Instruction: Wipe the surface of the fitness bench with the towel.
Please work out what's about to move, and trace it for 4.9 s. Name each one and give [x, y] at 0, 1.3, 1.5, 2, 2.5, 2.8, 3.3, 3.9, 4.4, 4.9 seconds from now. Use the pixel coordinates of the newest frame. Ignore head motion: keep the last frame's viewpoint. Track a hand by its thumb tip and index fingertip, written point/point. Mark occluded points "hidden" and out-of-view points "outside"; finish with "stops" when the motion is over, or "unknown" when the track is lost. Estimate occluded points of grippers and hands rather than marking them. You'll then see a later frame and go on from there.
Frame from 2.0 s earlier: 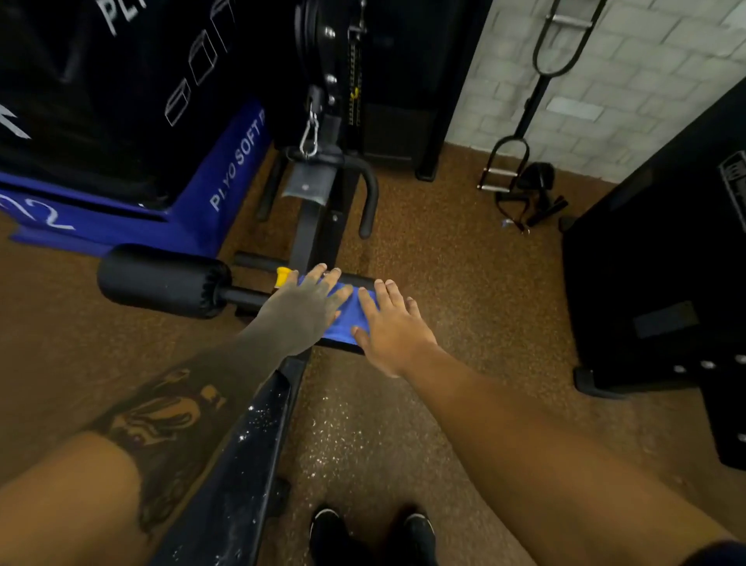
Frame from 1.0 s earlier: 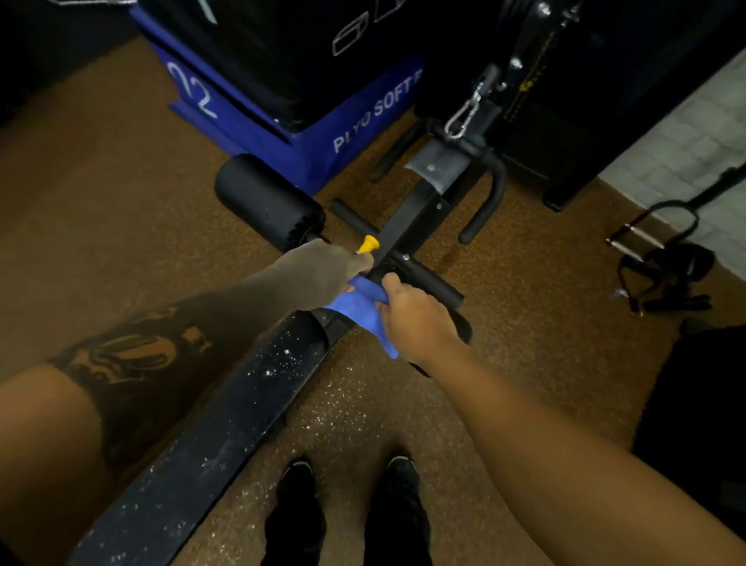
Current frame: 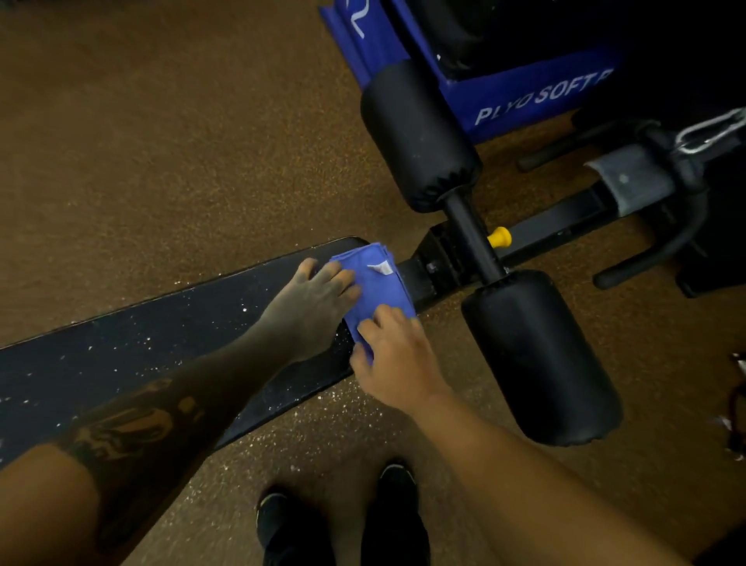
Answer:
blue folded towel: [375, 292] [355, 306] [353, 316] [351, 288] [326, 291] [342, 291] [356, 329] [344, 340] [316, 355] [326, 311]
left hand: [341, 314]/[357, 284] [331, 384]/[290, 323] [328, 388]/[286, 323] [327, 389]/[283, 318] [328, 388]/[281, 317] [328, 388]/[283, 319] [325, 391]/[277, 320] [305, 400]/[251, 335] [299, 406]/[244, 339] [285, 416]/[217, 343]
right hand: [358, 343]/[364, 335] [333, 304]/[340, 256] [329, 318]/[333, 268] [330, 278]/[338, 238] [308, 286]/[303, 247] [324, 289]/[325, 248] [346, 337]/[350, 291] [332, 349]/[333, 300] [298, 369]/[293, 322] [305, 312]/[320, 267]

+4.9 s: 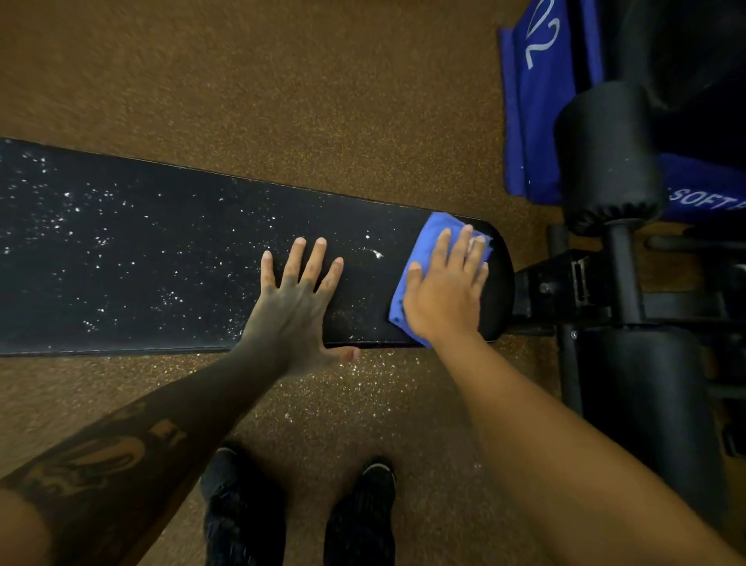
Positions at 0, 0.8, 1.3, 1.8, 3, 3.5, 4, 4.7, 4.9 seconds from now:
blue folded towel: [436, 277] [392, 252] [360, 258] [368, 254] [373, 318] [368, 301] [344, 302] [312, 290] [348, 272]
left hand: [363, 350]/[334, 252] [361, 349]/[327, 251] [354, 347]/[314, 252] [336, 358]/[309, 256] [323, 354]/[305, 261] [297, 354]/[277, 251] [275, 352]/[255, 255] stops
right hand: [418, 266]/[449, 233] [376, 245]/[389, 204] [346, 259]/[349, 215] [349, 252]/[359, 209] [350, 324]/[382, 286] [356, 287]/[378, 250] [314, 293]/[340, 254] [276, 296]/[294, 246] [315, 261]/[350, 221]

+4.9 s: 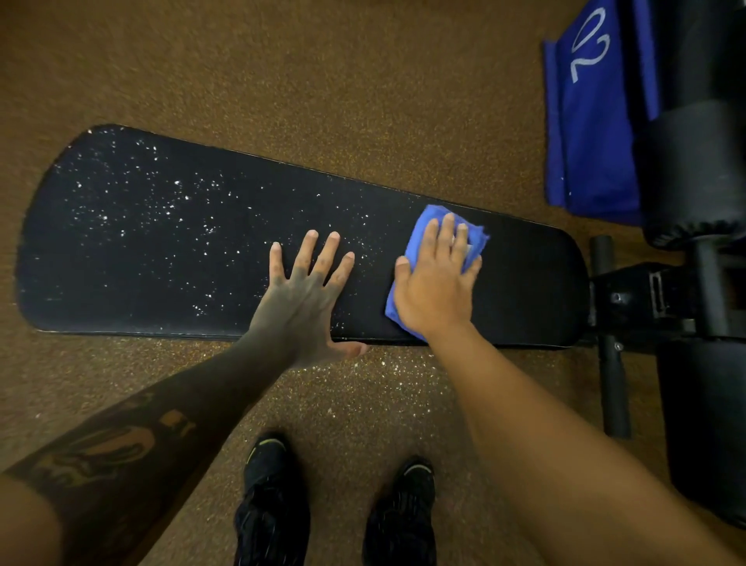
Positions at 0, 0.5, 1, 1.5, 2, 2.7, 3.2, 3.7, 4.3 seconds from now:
blue folded towel: [434, 272] [415, 247] [393, 234] [407, 234] [355, 251] [332, 216] [394, 227] [366, 248] [347, 307]
left hand: [369, 345]/[346, 249] [369, 346]/[345, 249] [369, 344]/[342, 248] [341, 339]/[308, 233] [332, 341]/[294, 235] [331, 340]/[293, 234] [333, 340]/[293, 234] [320, 348]/[294, 241] [308, 348]/[290, 249]
right hand: [404, 260]/[437, 223] [390, 241]/[409, 196] [364, 235]/[383, 189] [377, 228]/[396, 190] [330, 258]/[338, 210] [316, 220]/[315, 173] [371, 220]/[400, 188] [349, 243]/[364, 197] [320, 327]/[339, 281]

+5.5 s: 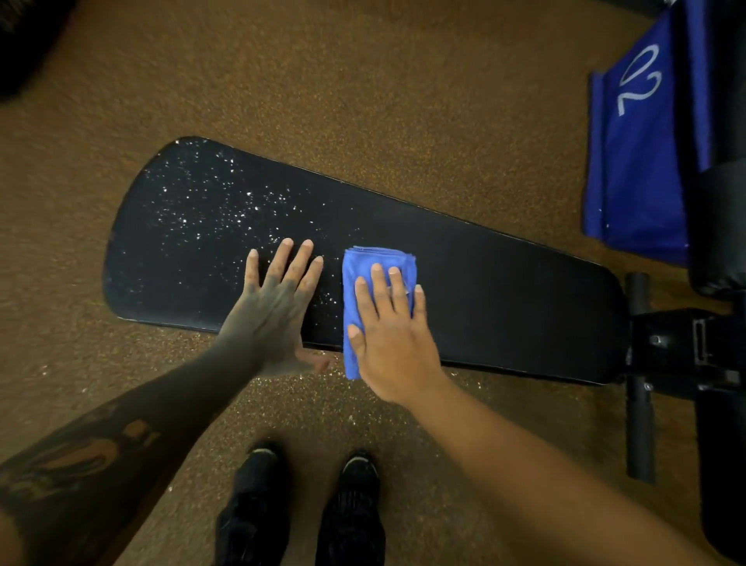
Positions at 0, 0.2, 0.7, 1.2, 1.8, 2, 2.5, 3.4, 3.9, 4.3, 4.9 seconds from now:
blue folded towel: [378, 308] [377, 309] [352, 306] [361, 295] [364, 263] [340, 257] [340, 243] [299, 216] [315, 220] [294, 240] [303, 283]
left hand: [337, 361]/[313, 258] [324, 363]/[297, 259] [291, 349]/[273, 249] [291, 346]/[272, 247] [290, 347]/[274, 249] [289, 347]/[274, 249] [281, 347]/[263, 242] [264, 330]/[240, 230] [265, 329]/[240, 229] [239, 338]/[222, 238] [238, 336]/[220, 238]
right hand: [354, 322]/[366, 278] [354, 315]/[369, 270] [328, 312]/[343, 269] [338, 292]/[368, 259] [342, 257]/[370, 226] [319, 259]/[331, 218] [320, 240]/[337, 198] [289, 218]/[290, 180] [295, 225]/[306, 188] [271, 239]/[287, 199] [285, 286]/[304, 250]

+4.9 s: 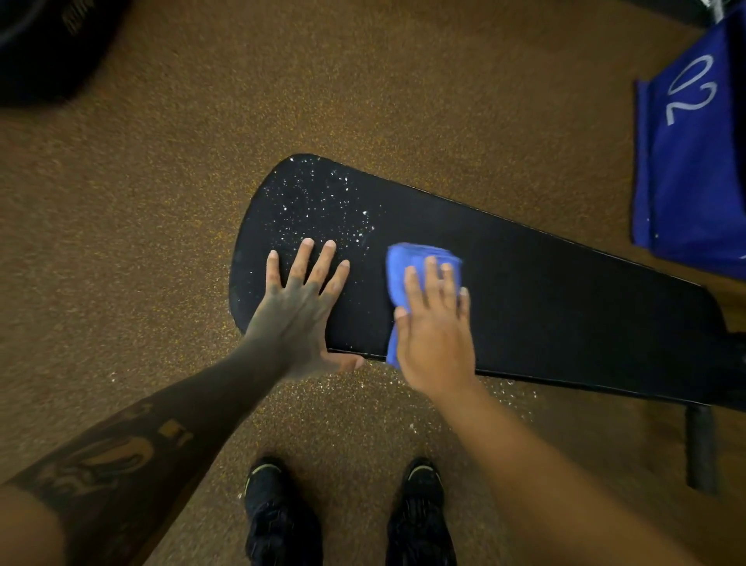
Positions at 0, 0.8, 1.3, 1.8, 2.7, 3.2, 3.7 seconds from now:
blue folded towel: [422, 303] [394, 304] [397, 292] [374, 251] [369, 227] [363, 210] [316, 211]
left hand: [367, 357]/[341, 258] [360, 355]/[324, 258] [350, 343]/[320, 248] [342, 341]/[316, 249] [340, 333]/[314, 247] [283, 258]/[247, 217] [280, 258]/[247, 218]
right hand: [407, 307]/[419, 270] [367, 306]/[380, 265] [368, 289]/[391, 247] [348, 245]/[354, 201] [343, 219]/[354, 177] [343, 198]/[352, 162] [300, 210]/[288, 173]

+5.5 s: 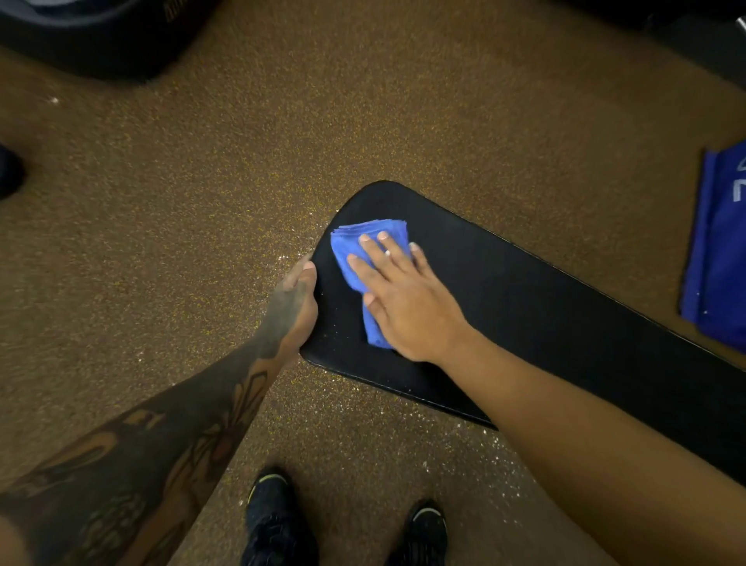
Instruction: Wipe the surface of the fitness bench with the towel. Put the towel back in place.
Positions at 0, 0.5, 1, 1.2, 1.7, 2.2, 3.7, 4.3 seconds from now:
blue folded towel: hidden hidden [350, 303] [343, 311] [357, 308] [324, 338] [357, 340] [353, 307]

